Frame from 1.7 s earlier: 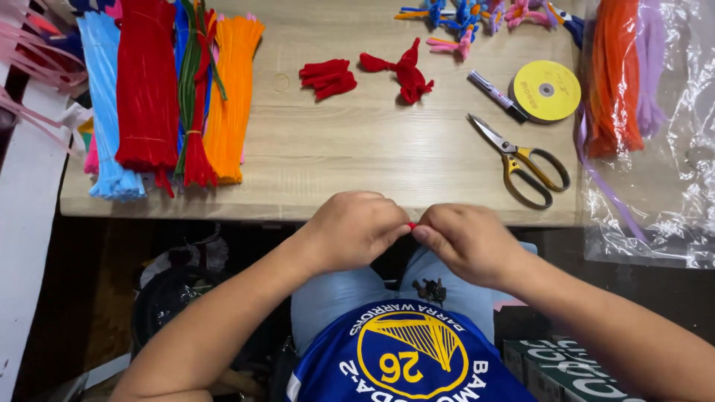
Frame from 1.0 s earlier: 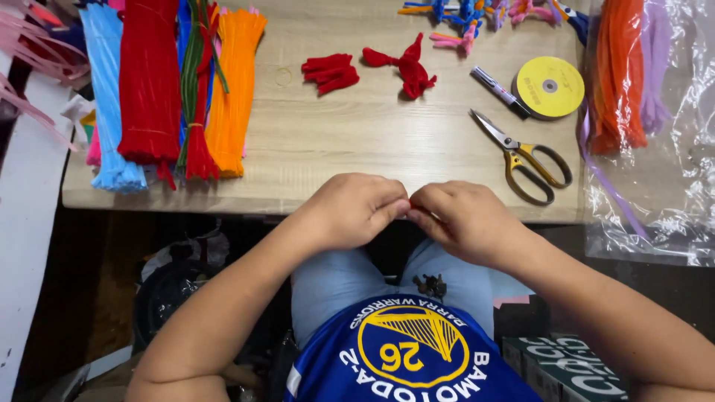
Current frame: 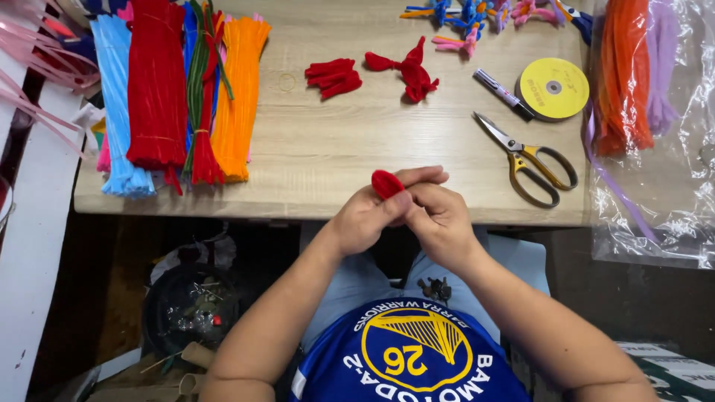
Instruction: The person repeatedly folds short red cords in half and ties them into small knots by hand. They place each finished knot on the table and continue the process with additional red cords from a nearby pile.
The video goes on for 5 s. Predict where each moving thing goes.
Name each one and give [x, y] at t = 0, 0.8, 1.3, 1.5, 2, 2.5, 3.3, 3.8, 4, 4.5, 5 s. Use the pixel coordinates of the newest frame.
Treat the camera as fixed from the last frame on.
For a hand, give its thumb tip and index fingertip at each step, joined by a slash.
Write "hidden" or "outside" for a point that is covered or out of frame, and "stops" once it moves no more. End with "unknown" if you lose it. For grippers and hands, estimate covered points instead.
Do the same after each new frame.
red pipe-cleaner knot: [387, 185] [405, 166] [401, 179] [401, 187] [404, 177] [406, 183] [408, 184] [410, 179] stops
left hand: [415, 194]/[443, 169] [387, 178]/[398, 121] [411, 166]/[423, 155] [310, 87]/[296, 18] [400, 168]/[399, 160] [404, 183]/[413, 160] [400, 186]/[402, 164] [403, 177]/[404, 161] [406, 180]/[408, 165] [401, 183]/[403, 163] [398, 174]/[397, 152]
right hand: [398, 201]/[392, 213] [411, 180]/[401, 197] [401, 190]/[402, 210] [409, 205]/[406, 217] [411, 190]/[409, 209] [416, 197]/[413, 213] [419, 198]/[417, 213] [417, 190]/[413, 202] [412, 188]/[409, 191] [417, 186]/[417, 190] [412, 188]/[405, 198]

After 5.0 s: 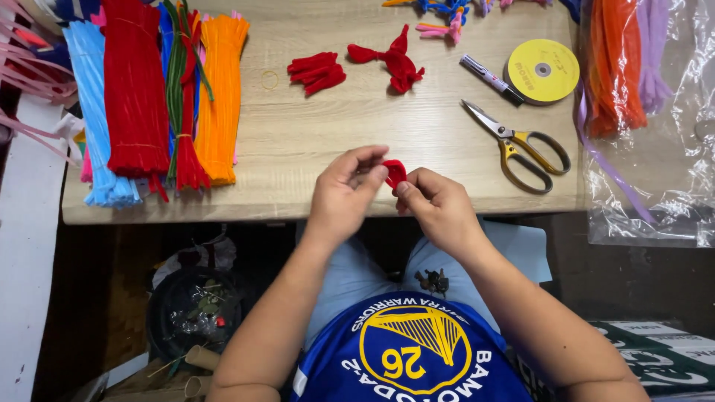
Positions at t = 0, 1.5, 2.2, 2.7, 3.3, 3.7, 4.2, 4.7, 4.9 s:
red pipe-cleaner knot: [394, 173] [384, 176] [380, 170] [374, 64] stops
left hand: [386, 170]/[384, 148] [392, 179]/[409, 165] [389, 183]/[379, 146] [361, 171]/[348, 142] [387, 79]/[373, 51] [383, 97]/[379, 74] [391, 122]/[379, 85] [396, 119]/[373, 83] [391, 119]/[371, 83]
right hand: [401, 184]/[394, 194] [395, 188]/[386, 197] [397, 187]/[397, 194] [415, 80]/[415, 84] [406, 96]/[406, 77] [397, 105]/[396, 83] [389, 129]/[397, 129] [386, 138]/[394, 148] [385, 137]/[391, 134]

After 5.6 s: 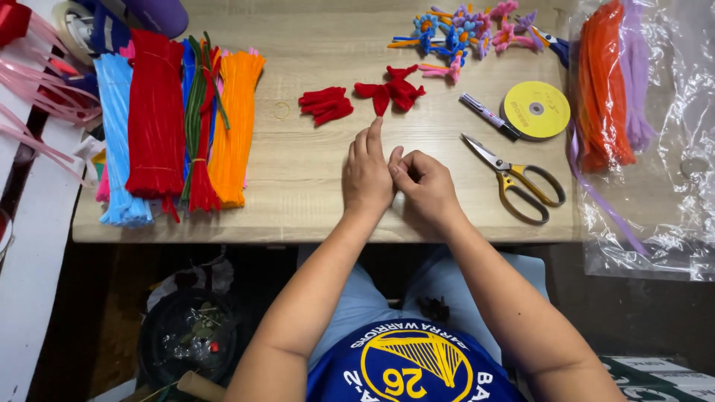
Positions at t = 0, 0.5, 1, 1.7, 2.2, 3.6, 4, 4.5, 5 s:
short red pipe cleaner: hidden hidden hidden hidden [381, 154] [392, 152] [399, 154] [394, 158] [392, 160]
left hand: [397, 148]/[378, 117] [396, 148]/[378, 119] [321, 119]/[310, 93] [333, 117]/[332, 111] [390, 164]/[381, 143] [377, 158]/[379, 151] [387, 159]/[392, 153] [354, 144]/[351, 139] [327, 131]/[318, 129]
right hand: [393, 166]/[398, 167] [363, 258]/[372, 242] unknown

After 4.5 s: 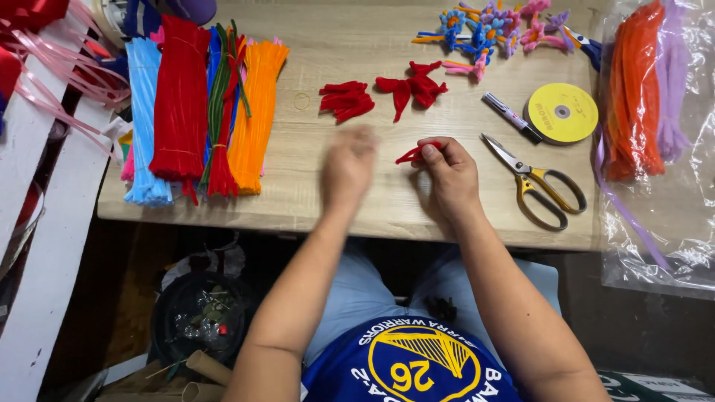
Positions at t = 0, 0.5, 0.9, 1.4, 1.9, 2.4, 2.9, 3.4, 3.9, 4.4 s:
short red pipe cleaner: [412, 154] [410, 156] [412, 155] [414, 156] [404, 160] [402, 154] [399, 154] [383, 163] [331, 162] [331, 161]
short red pipe cleaner: hidden [336, 119] [388, 149] [390, 157] [394, 153] [379, 142] [371, 126] [358, 133] [302, 126] [305, 124]
left hand: [373, 138]/[370, 133] [346, 123]/[338, 121] [370, 155]/[365, 155] [370, 158]/[367, 159] [380, 149]/[374, 152] [363, 137]/[360, 140] [384, 149]/[378, 132] [376, 150]/[379, 152] [320, 145]/[327, 145] [322, 145]/[328, 146]
right hand: [428, 147]/[423, 143] [422, 150]/[417, 146] [427, 149]/[421, 144] [426, 151]/[420, 140] [399, 166]/[400, 140] [401, 162]/[396, 161] [398, 163]/[395, 167] [386, 175]/[387, 174] [361, 110]/[360, 87] [354, 108]/[350, 90]

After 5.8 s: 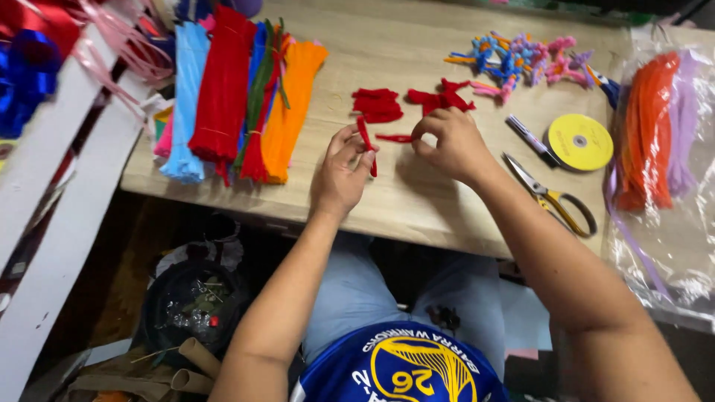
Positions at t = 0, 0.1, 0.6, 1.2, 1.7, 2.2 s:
short red pipe cleaner: [372, 166] [381, 180] [408, 198] [413, 222] [417, 223] [407, 226]
short red pipe cleaner: [363, 132] [383, 140] [393, 154] [410, 170] [415, 174] [420, 175]
short red pipe cleaner: [397, 138] [405, 153] [424, 166] [446, 183] [442, 183] [439, 176]
left hand: [372, 155]/[374, 154] [386, 166]/[383, 165] [407, 177]/[412, 179] [415, 199]/[421, 203] [431, 205]/[428, 213] [422, 207]/[418, 211]
right hand: [414, 144]/[417, 138] [421, 158]/[425, 153] [434, 164]/[431, 160] [440, 184]/[442, 176] [432, 180]/[438, 174] [437, 177]/[451, 161]

